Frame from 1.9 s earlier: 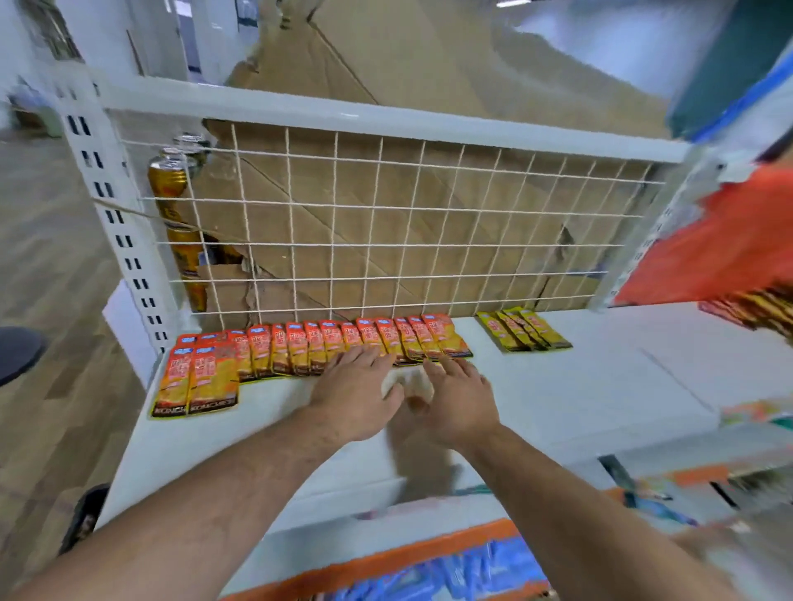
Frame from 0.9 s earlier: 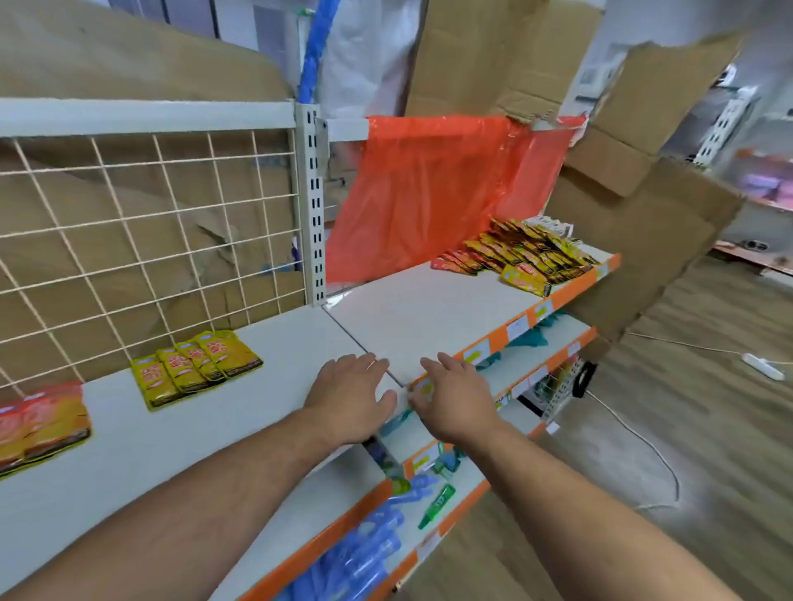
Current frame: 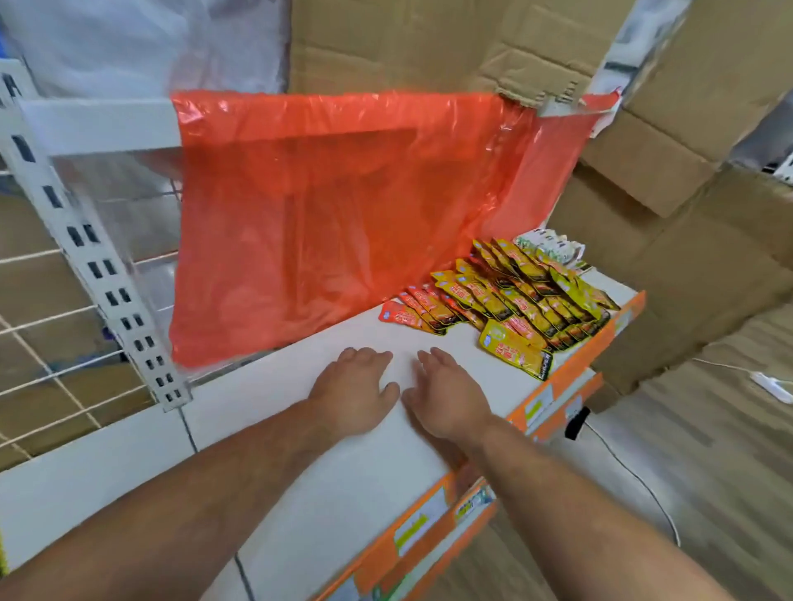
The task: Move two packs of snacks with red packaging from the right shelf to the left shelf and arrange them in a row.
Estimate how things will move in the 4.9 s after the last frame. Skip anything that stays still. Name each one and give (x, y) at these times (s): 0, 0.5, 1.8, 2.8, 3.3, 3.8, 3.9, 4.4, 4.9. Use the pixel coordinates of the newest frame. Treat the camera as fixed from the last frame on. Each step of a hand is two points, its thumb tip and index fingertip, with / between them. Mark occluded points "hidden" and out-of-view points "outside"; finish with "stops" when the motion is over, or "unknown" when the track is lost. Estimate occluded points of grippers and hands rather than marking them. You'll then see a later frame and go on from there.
red snack packet: (401, 315) (401, 315) (394, 346) (368, 357) (327, 415) outside outside outside hidden
red snack packet: (419, 309) (419, 309) (412, 350) (398, 359) (353, 390) (241, 566) outside outside hidden
left hand: (394, 382)/(389, 349) (423, 358)/(415, 311) (399, 375)/(400, 342) (393, 383)/(393, 377) (325, 413)/(332, 414) outside outside outside unknown
right hand: (402, 390)/(422, 355) (414, 357)/(422, 318) (431, 339)/(437, 331) (403, 355)/(415, 351) (348, 380)/(365, 387) (227, 563)/(255, 563) outside outside unknown

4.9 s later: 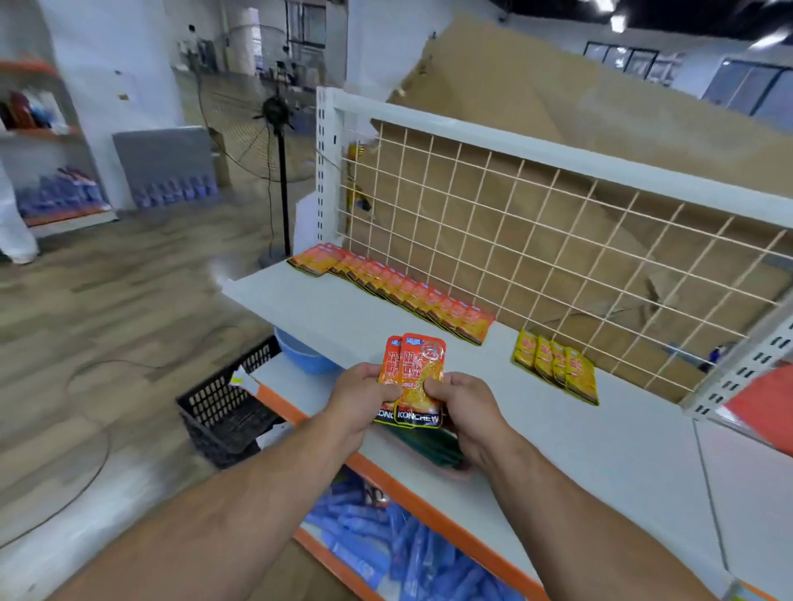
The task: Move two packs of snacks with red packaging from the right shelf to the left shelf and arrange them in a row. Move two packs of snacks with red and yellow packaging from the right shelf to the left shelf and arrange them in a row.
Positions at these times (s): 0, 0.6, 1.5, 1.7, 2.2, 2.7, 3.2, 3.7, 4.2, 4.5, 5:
red snack packet: (390, 378) (344, 303) (332, 267) (332, 270) (331, 274) (325, 266) (327, 261) (323, 265) (323, 265) hidden hidden
red snack packet: (420, 379) (366, 306) (353, 271) (351, 272) (353, 270) (346, 278) (342, 275) (338, 275) (338, 275) hidden hidden
left hand: (403, 394)/(397, 377) (339, 306)/(348, 300) (320, 259)/(324, 255) (317, 259)/(321, 260) (315, 259)/(318, 260) (316, 244)/(317, 241) (318, 251)/(325, 246) (370, 286)/(385, 271) (457, 352)/(475, 333) (557, 427)/(572, 399) (758, 565)/(772, 530)
right hand: (422, 385)/(423, 389) (368, 307)/(373, 309) (347, 265)/(347, 269) (344, 265)/(342, 268) (343, 263)/(346, 266) (347, 265)/(355, 271) (343, 264)/(350, 269) (371, 297)/(402, 286) (467, 369)/(503, 357) (573, 454)/(617, 439) (771, 594)/outside

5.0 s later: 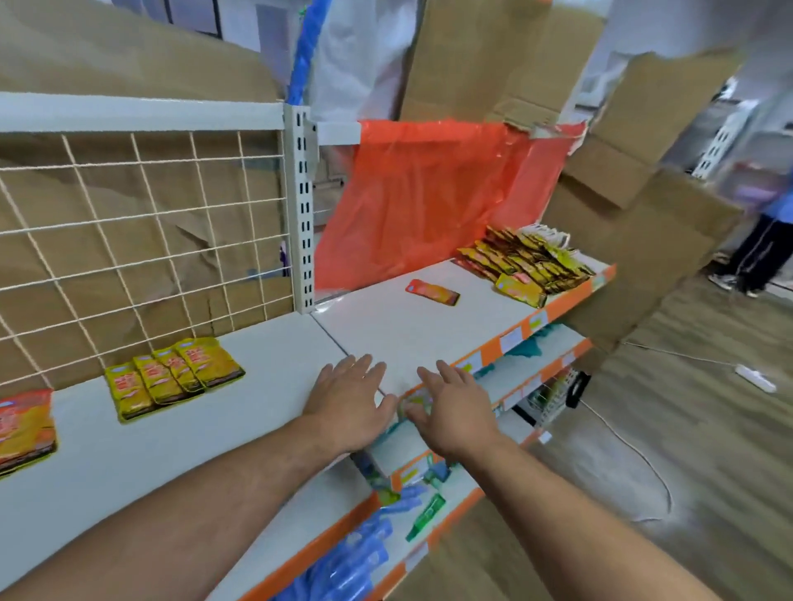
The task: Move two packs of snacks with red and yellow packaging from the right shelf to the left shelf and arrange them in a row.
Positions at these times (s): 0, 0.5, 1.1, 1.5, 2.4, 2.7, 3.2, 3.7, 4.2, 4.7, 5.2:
red snack packet: (432, 292) (432, 292) (432, 292) (433, 287) (437, 299) (437, 298) (440, 290) (421, 302) (373, 361) (258, 361) (135, 356)
yellow snack packet: (519, 289) (519, 289) (519, 289) (508, 287) (476, 297) (477, 295) (480, 287) (448, 288) (401, 340) (307, 345) (229, 347)
left hand: (395, 389)/(385, 356) (472, 325)/(465, 303) (487, 301)/(468, 284) (465, 297)/(459, 304) (441, 304)/(431, 296) (432, 303)/(428, 292) (438, 303)/(433, 296) (425, 320)/(420, 312) (386, 383)/(384, 374) (264, 381)/(258, 378) (133, 378)/(129, 373)
right hand: (409, 398)/(423, 361) (484, 333)/(496, 312) (515, 304)/(525, 291) (486, 304)/(486, 298) (469, 287)/(478, 285) (476, 299)/(479, 290) (488, 299)/(495, 292) (452, 301)/(455, 295) (414, 354)/(411, 344) (319, 357)/(323, 350) (245, 357)/(248, 350)

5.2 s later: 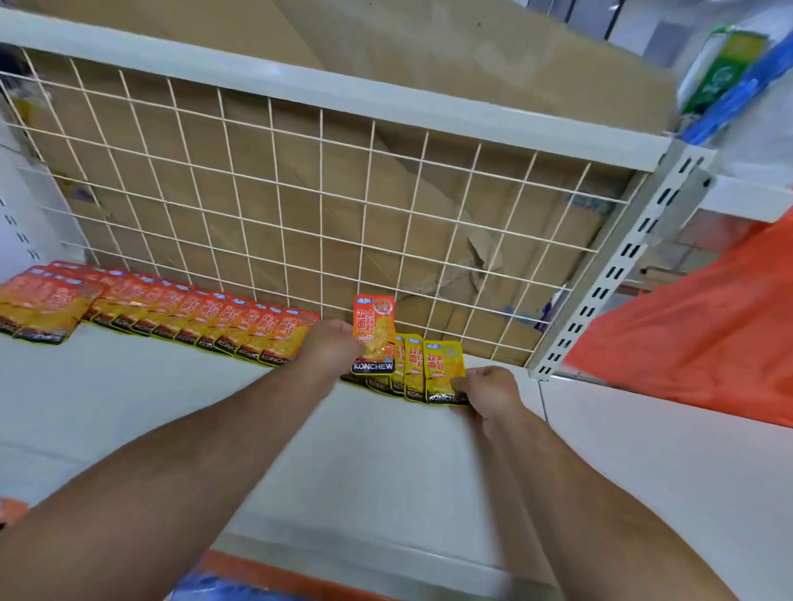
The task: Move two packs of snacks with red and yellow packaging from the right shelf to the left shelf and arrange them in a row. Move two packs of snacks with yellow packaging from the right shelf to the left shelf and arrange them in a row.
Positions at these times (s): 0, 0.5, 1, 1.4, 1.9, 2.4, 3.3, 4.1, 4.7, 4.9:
red snack packet: (374, 335) (377, 345) (364, 372) (331, 354) (296, 334) (298, 339) stops
left hand: (363, 352)/(362, 348) (368, 361)/(366, 357) (356, 396)/(349, 390) (320, 372)/(313, 365) (263, 322)/(267, 323) (244, 314)/(250, 308) (389, 401)/(409, 364) outside outside outside
right hand: (451, 389)/(458, 385) (454, 380)/(466, 378) (426, 387)/(426, 391) (370, 364)/(372, 376) (306, 345)/(304, 341) (314, 342)/(322, 345) (396, 433)/(430, 397) outside outside outside

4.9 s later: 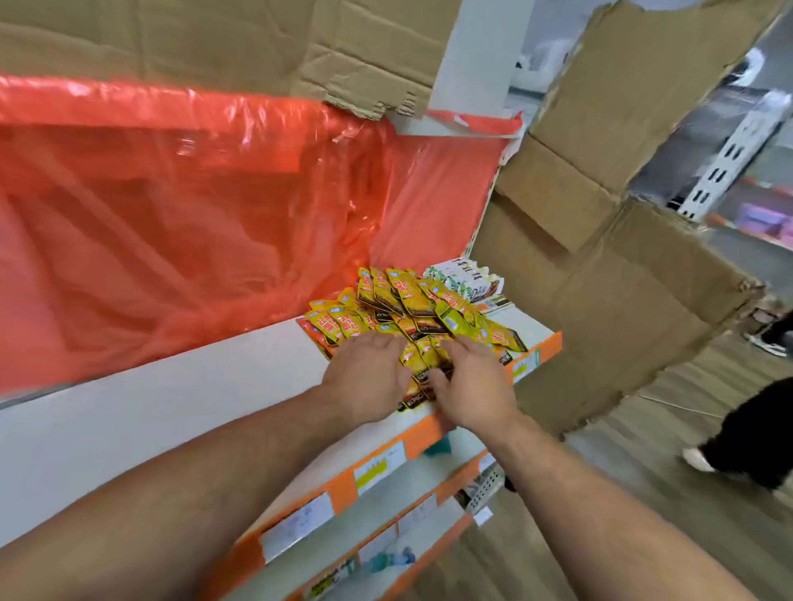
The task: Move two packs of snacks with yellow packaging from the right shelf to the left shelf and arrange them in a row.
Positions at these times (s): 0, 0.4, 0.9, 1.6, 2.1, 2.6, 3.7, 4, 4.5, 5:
yellow snack packet: (457, 322) (484, 326) (486, 327) (457, 324) (391, 403) outside outside outside outside outside
yellow snack packet: (499, 335) (501, 326) (497, 330) (476, 331) (404, 372) (168, 577) outside outside outside outside
left hand: (404, 368)/(398, 344) (467, 331)/(448, 340) (461, 337)/(457, 340) (428, 350)/(429, 335) (361, 389)/(368, 421) outside outside outside outside outside
right hand: (430, 374)/(442, 347) (511, 335)/(500, 318) (502, 341)/(498, 319) (455, 331)/(447, 318) (384, 381)/(377, 359) (170, 577)/(163, 547) outside outside outside outside

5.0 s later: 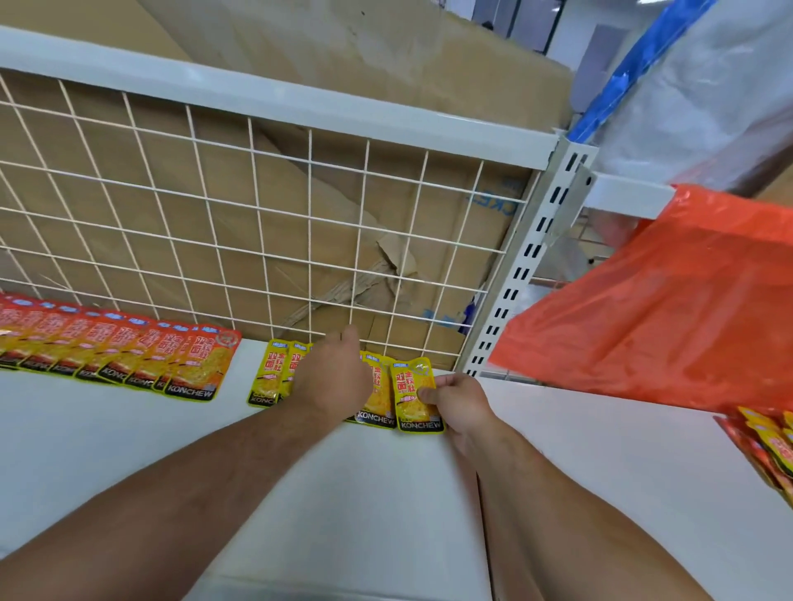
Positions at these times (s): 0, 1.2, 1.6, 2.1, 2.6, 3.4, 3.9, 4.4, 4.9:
yellow snack packet: (415, 394) (395, 393) (395, 393) (396, 394) (396, 394) hidden hidden hidden hidden
left hand: (363, 358)/(353, 341) (368, 370)/(355, 333) (420, 400)/(417, 359) (577, 493)/(569, 441) outside outside outside outside outside
right hand: (415, 401)/(422, 395) (405, 387)/(414, 392) (433, 423)/(448, 389) (596, 520)/(614, 477) outside outside outside outside outside

